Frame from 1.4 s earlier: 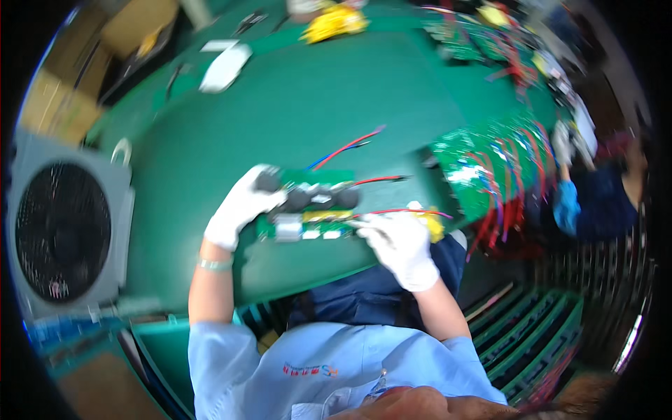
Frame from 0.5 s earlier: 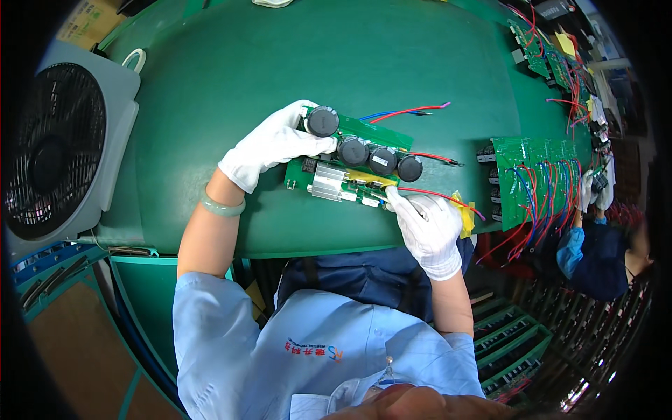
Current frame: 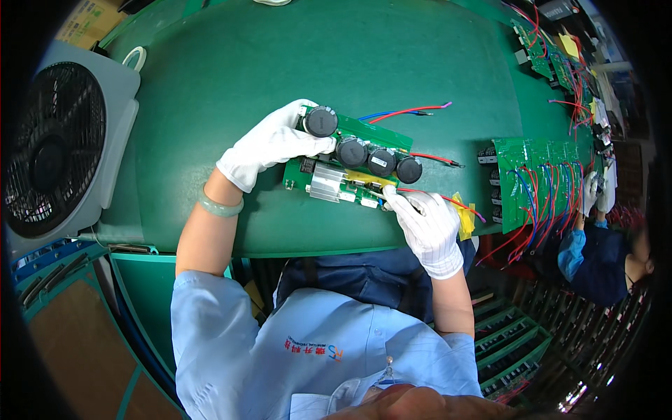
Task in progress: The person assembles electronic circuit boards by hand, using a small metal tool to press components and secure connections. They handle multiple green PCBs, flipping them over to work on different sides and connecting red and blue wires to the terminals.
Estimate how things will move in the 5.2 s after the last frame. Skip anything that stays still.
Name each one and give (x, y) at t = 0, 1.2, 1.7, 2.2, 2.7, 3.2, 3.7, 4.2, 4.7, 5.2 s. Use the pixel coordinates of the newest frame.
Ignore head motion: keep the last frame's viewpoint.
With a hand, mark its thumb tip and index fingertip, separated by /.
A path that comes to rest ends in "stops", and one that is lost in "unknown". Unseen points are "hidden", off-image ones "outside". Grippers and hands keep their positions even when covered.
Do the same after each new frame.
strip of yellow tape: (370, 178) (366, 178) (373, 177) (375, 175) (375, 176) (377, 177) (378, 175) (378, 177) (381, 177) (384, 173)
left hand: (330, 148)/(328, 119) (327, 142)/(325, 117) (336, 142)/(330, 120) (341, 136)/(329, 125) (339, 137)/(328, 120) (337, 142)/(326, 132) (334, 139)/(326, 122) (341, 143)/(326, 132) (341, 136)/(330, 128) (330, 133)/(325, 123)
right hand: (403, 214)/(392, 190) (408, 219)/(394, 193) (403, 225)/(394, 199) (406, 234)/(394, 207) (411, 234)/(395, 200) (415, 235)/(402, 199) (414, 236)/(403, 200) (415, 235)/(404, 204) (405, 234)/(402, 209) (406, 237)/(405, 207)

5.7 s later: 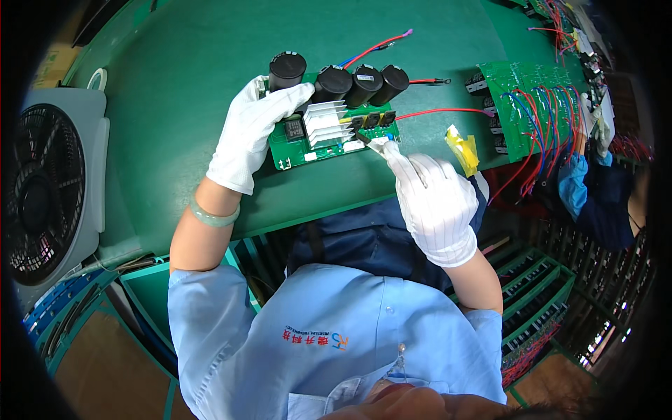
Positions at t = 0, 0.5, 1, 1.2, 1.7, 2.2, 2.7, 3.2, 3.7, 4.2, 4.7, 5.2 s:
small flat metal blade tool: (376, 147) (385, 146) (375, 146) (378, 144) (398, 160) (386, 144) (393, 148) (403, 149) (402, 150) (391, 151) stops
strip of yellow tape: (368, 117) (368, 115) (368, 116) (367, 114) (359, 125) (355, 129) (355, 130) (355, 136) hidden hidden hidden hidden
left hand: (303, 89)/(294, 82) (303, 88)/(294, 85) (305, 88)/(294, 86) (307, 88)/(293, 84) (303, 100)/(293, 83) (302, 103)/(285, 86) (301, 105)/(285, 89) (301, 112)/(286, 83) (304, 121)/(289, 79) (307, 122)/(290, 80) (305, 125)/(292, 81) (297, 119)/(288, 79)
right hand: (406, 178)/(396, 144) (415, 173)/(403, 144) (410, 176)/(397, 146) (410, 175)/(397, 146) (412, 172)/(408, 148) (417, 160)/(402, 130) (422, 158)/(408, 133) (427, 161)/(415, 136) (427, 163)/(415, 138) (421, 165)/(409, 141) (423, 166)/(414, 142) (422, 168)/(410, 138)

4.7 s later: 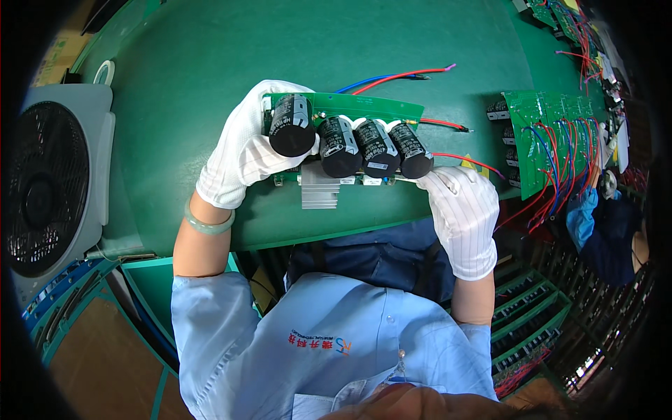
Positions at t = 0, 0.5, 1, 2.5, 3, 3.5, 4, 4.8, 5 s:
green circuit board with four black capacitors: (342, 145) (339, 143) (337, 138) (344, 142) (342, 141) (341, 135) (328, 129) (234, 40) (237, 50)
small flat metal blade tool: (407, 180) (406, 180) (402, 178) (382, 183) (381, 182) (431, 207) (462, 235) (459, 211) (461, 131)
left hand: (313, 144)/(302, 95) (306, 136)/(299, 92) (308, 129)/(296, 90) (319, 142)/(306, 93) (313, 141)/(305, 93) (313, 141)/(300, 91) (283, 177)/(311, 170) (190, 70)/(195, 48) (196, 78)/(207, 55)
right hand: (432, 196)/(426, 172) (431, 198)/(422, 168) (430, 196)/(420, 164) (410, 202)/(400, 177) (410, 204)/(400, 175) (437, 215)/(442, 196) (459, 243)/(477, 232) (442, 225)/(455, 202) (436, 144)/(431, 128)

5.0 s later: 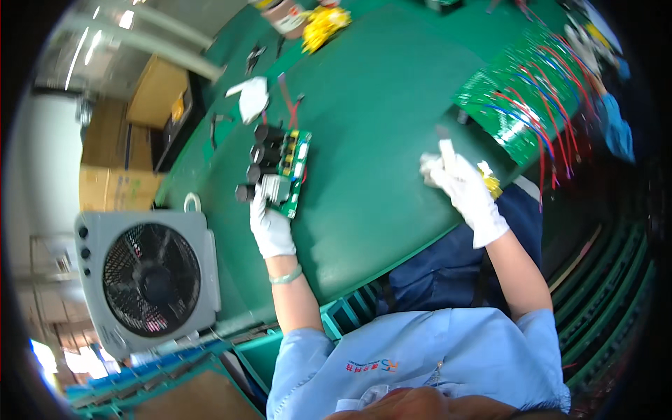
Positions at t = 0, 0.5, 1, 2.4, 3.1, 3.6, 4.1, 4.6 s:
green circuit board with four black capacitors: (281, 171) (295, 172) (314, 177) (365, 207) (365, 207) (362, 200) (360, 192) (361, 200)
small flat metal blade tool: (446, 150) (401, 165) (407, 255) (402, 230) (403, 232) (404, 240) (405, 244) (410, 242)
strip of yellow tape: hidden hidden hidden (382, 218) (389, 216) (384, 201) (386, 189) (386, 199)
left hand: (263, 197)/(264, 180) (266, 187)/(266, 176) (284, 186)/(287, 176) (351, 212)/(335, 187) (350, 207)/(336, 191) (331, 186)/(329, 175) (323, 179)/(332, 175) (334, 184)/(331, 174)
right hand: (431, 172)/(426, 162) (395, 178)/(386, 179) (407, 277)/(394, 264) (435, 235)/(407, 215) (435, 240)/(409, 219) (422, 243)/(411, 229) (424, 248)/(415, 237) (420, 248)/(416, 236)

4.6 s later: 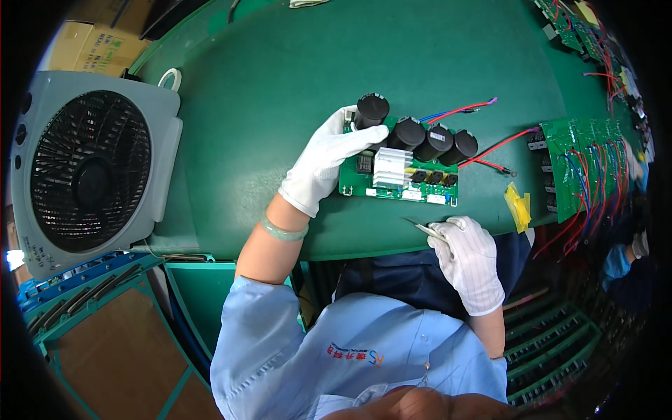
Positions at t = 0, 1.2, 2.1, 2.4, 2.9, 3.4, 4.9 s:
green circuit board with four black capacitors: (403, 160) (404, 171) (404, 174) (404, 176) (402, 175) (405, 170) (405, 168)
small flat metal blade tool: (427, 230) (441, 241) (435, 249) (423, 269) (451, 254) hidden hidden
strip of yellow tape: (433, 174) hidden hidden hidden hidden (423, 191) (439, 240)
left hand: (389, 128)/(374, 110) (388, 174)/(380, 124) (383, 173)/(378, 127) (382, 177)/(378, 131) (374, 173)/(378, 127) (377, 161)/(377, 122) (378, 158)/(378, 126)
right hand: (434, 241)/(438, 227) (434, 238)/(427, 226) (439, 241)/(437, 231) (427, 261)/(432, 248) (455, 249)/(453, 237) (481, 211)/(475, 175) (455, 269)/(472, 263)

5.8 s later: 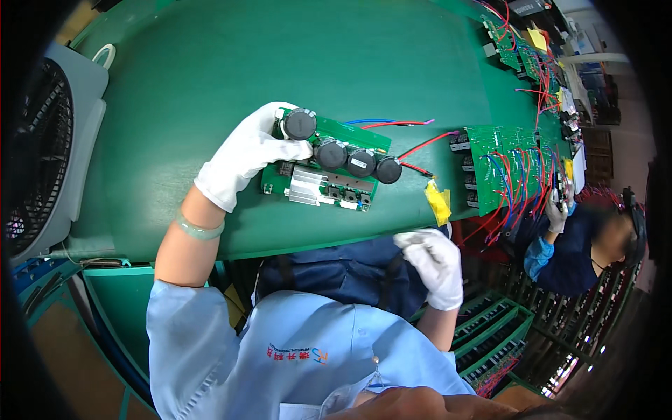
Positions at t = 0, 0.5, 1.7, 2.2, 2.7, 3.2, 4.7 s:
green circuit board with four black capacitors: (328, 162) (336, 177) (333, 167) (337, 168) stops
small flat metal blade tool: hidden hidden (399, 165) (399, 164) (406, 166) (413, 180) (410, 161)
left hand: (309, 149)/(307, 119) (312, 184)/(314, 127) (294, 165)/(311, 118) (288, 161)/(318, 117) (296, 157)/(318, 118) (293, 128)/(306, 109) (302, 128)/(310, 112)
right hand: (405, 251)/(402, 241) (359, 253)/(360, 243) (386, 184)/(390, 158) (388, 183)/(392, 159) (394, 182)/(393, 159) (395, 186)/(391, 172) (369, 192)/(423, 144)

